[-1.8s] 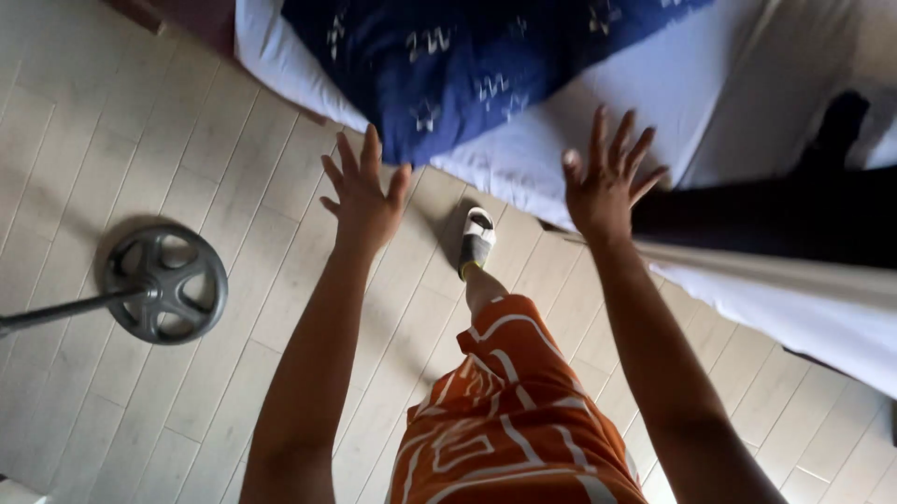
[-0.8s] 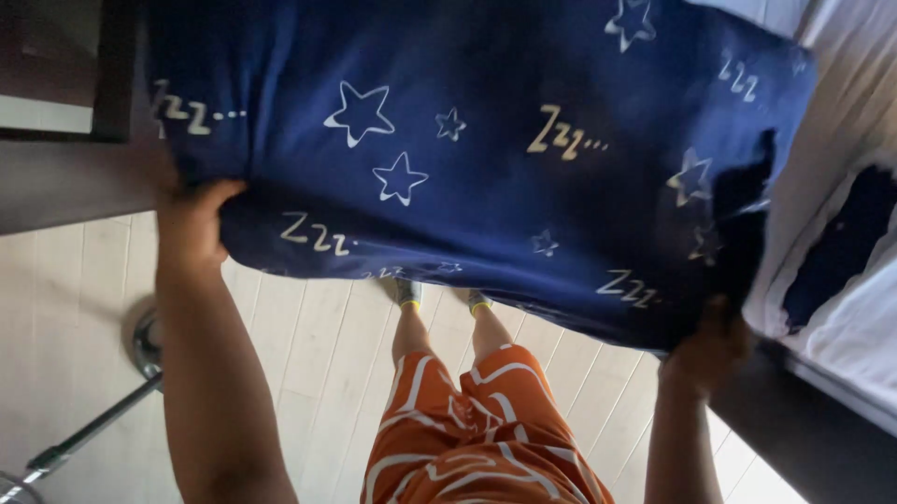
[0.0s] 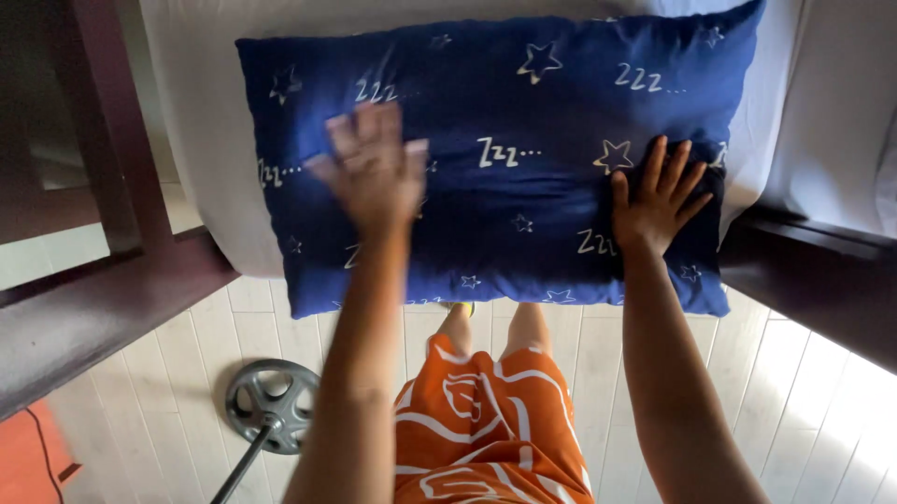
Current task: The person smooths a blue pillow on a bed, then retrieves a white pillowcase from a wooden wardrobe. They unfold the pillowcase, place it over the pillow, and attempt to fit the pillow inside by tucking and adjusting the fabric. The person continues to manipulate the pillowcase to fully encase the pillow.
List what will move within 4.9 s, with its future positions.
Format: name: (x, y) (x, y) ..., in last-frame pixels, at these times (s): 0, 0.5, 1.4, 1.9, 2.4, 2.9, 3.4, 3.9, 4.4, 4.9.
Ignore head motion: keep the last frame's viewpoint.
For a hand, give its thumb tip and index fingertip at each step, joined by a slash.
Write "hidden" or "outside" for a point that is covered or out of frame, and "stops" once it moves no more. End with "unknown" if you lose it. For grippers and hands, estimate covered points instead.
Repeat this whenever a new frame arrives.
blue pillow with stars and Zzz print: (493, 165) (493, 165) (493, 165) (493, 165) (493, 165) (493, 165) (493, 165) (497, 199) (441, 74) (465, 168)
left hand: (420, 143)/(386, 104) (396, 159)/(366, 124) (409, 76)/(393, 47) (666, 165)/(658, 115) (400, 215)/(376, 184) (401, 212)/(375, 182) (639, 250)/(656, 221) (274, 183)/(252, 175) (163, 174)/(135, 116) (261, 247)/(234, 225)
right hand: (615, 174)/(666, 138) (476, 130)/(498, 72) (654, 107)/(699, 65) (652, 109)/(703, 66) (636, 126)/(673, 87) (583, 230)/(622, 201) (654, 229)/(684, 213) (692, 184)/(756, 184) (804, 228)/(826, 200) (652, 265)/(689, 243)

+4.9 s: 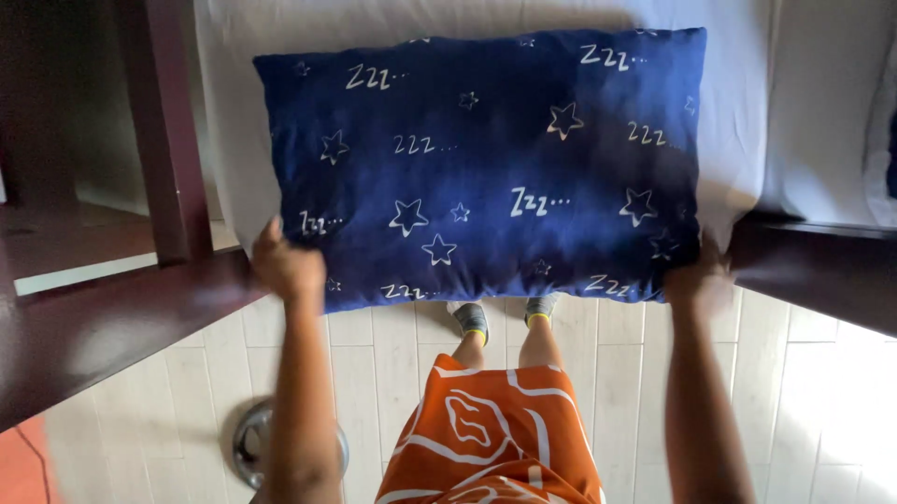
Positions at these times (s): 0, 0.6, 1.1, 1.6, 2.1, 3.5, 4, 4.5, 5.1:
left hand: (301, 241)/(278, 220) (359, 178)/(332, 147) (347, 186)/(325, 162) (528, 227)/(521, 192) (416, 249)/(390, 228) (852, 185)/(805, 195) (894, 182)/(859, 179) outside outside
right hand: (675, 252)/(709, 228) (565, 185)/(605, 146) (544, 111)/(576, 67) (549, 233)/(582, 197) (621, 315)/(655, 289) outside outside outside outside

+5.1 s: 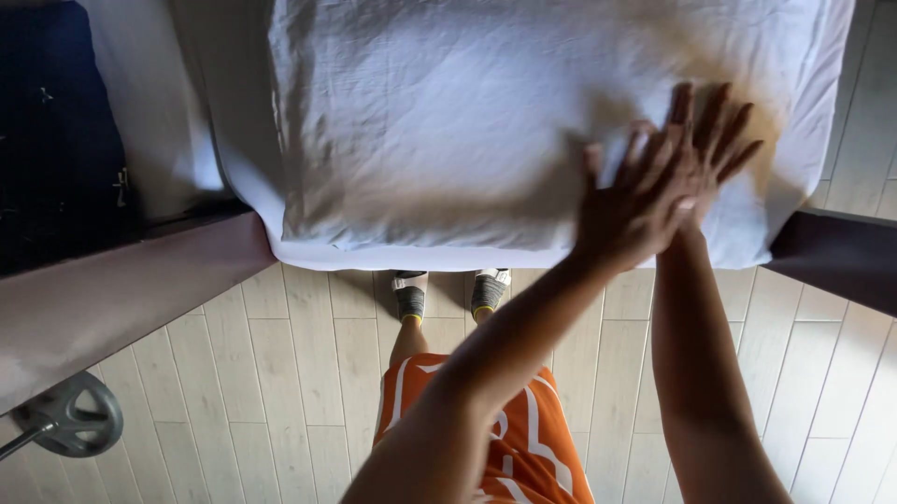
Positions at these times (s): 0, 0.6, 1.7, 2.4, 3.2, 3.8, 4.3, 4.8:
left hand: (682, 197)/(674, 142) (328, 152)/(285, 135) (331, 26)/outside (349, 131)/(307, 104) (331, 442)/(277, 431) outside outside outside
right hand: (665, 138)/(693, 93) (500, 150)/(504, 103) (656, 67)/(687, 15) (626, 126)/(681, 82) (376, 431)/(352, 405) outside outside outside

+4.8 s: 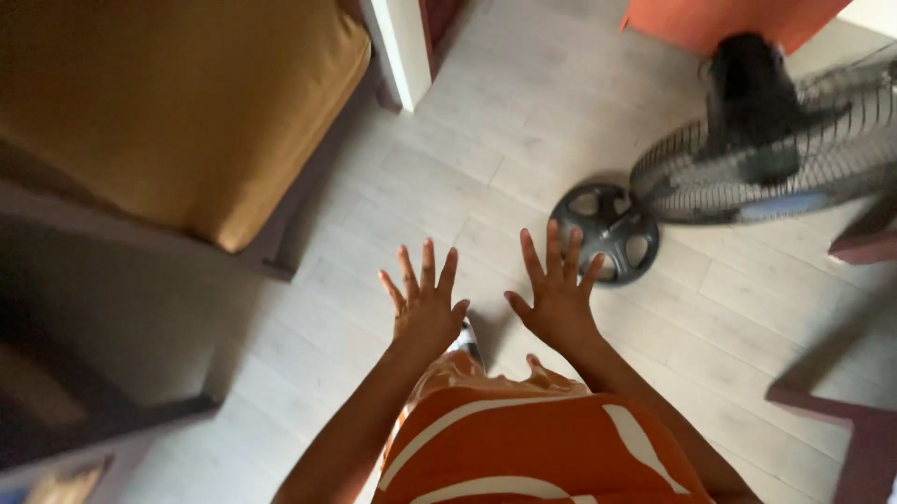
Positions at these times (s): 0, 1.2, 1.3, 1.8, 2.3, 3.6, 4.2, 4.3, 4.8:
left hand: (468, 304)/(446, 250) outside outside outside outside outside outside outside outside
right hand: (507, 297)/(526, 235) outside outside outside outside outside outside outside outside

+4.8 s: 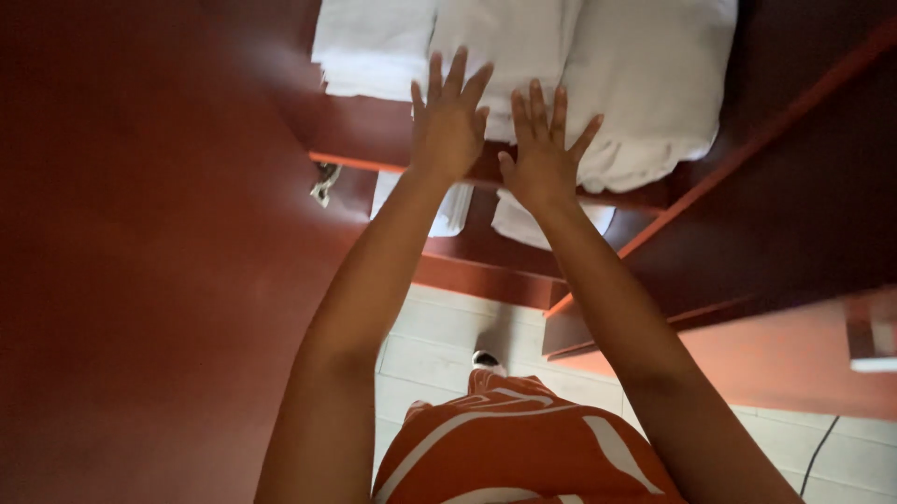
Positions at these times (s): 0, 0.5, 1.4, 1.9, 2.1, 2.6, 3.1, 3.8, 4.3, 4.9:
white pillowcase: (498, 49) (498, 49) outside outside outside outside hidden hidden hidden hidden
left hand: (483, 113)/(488, 63) (462, 129)/(459, 76) outside outside outside outside outside unknown
right hand: (503, 161)/(520, 91) (500, 198)/(494, 137) outside outside outside outside outside unknown

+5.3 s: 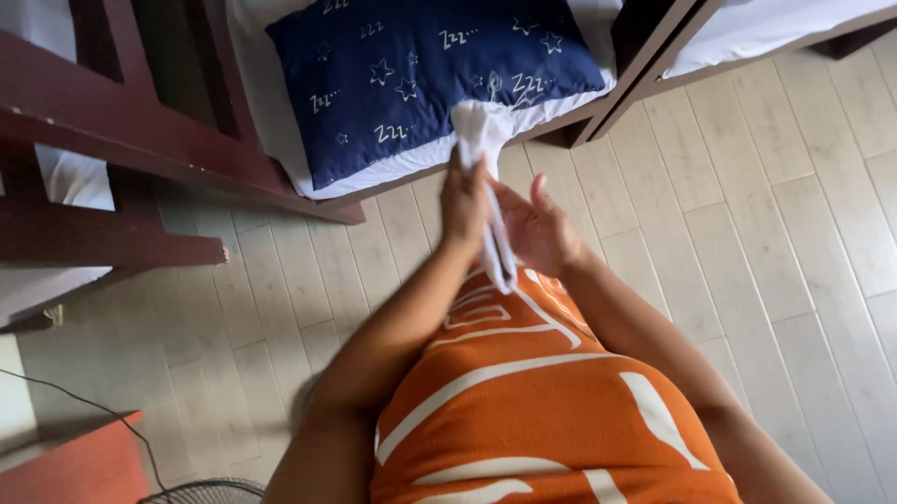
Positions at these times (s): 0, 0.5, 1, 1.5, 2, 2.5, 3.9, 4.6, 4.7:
white pillowcase: (484, 189) (512, 158) (515, 169) (528, 138) (524, 143) (530, 117) (388, 61) (508, 54) (521, 49)
left hand: (482, 153)/(472, 135) (429, 117)/(436, 94) (538, 99)/(528, 51) (584, 141)/(587, 96) (490, 101)/(462, 85) (409, 151)/(417, 104) (379, 47)/(364, 15) (416, 135)/(413, 129) (395, 129)/(382, 119)
right hand: (543, 174)/(476, 184) (523, 134)/(504, 122) (555, 143)/(537, 123) (591, 139)/(589, 82) (588, 115)/(558, 68) (626, 94)/(572, 69) (400, 78)/(391, 1) outside outside

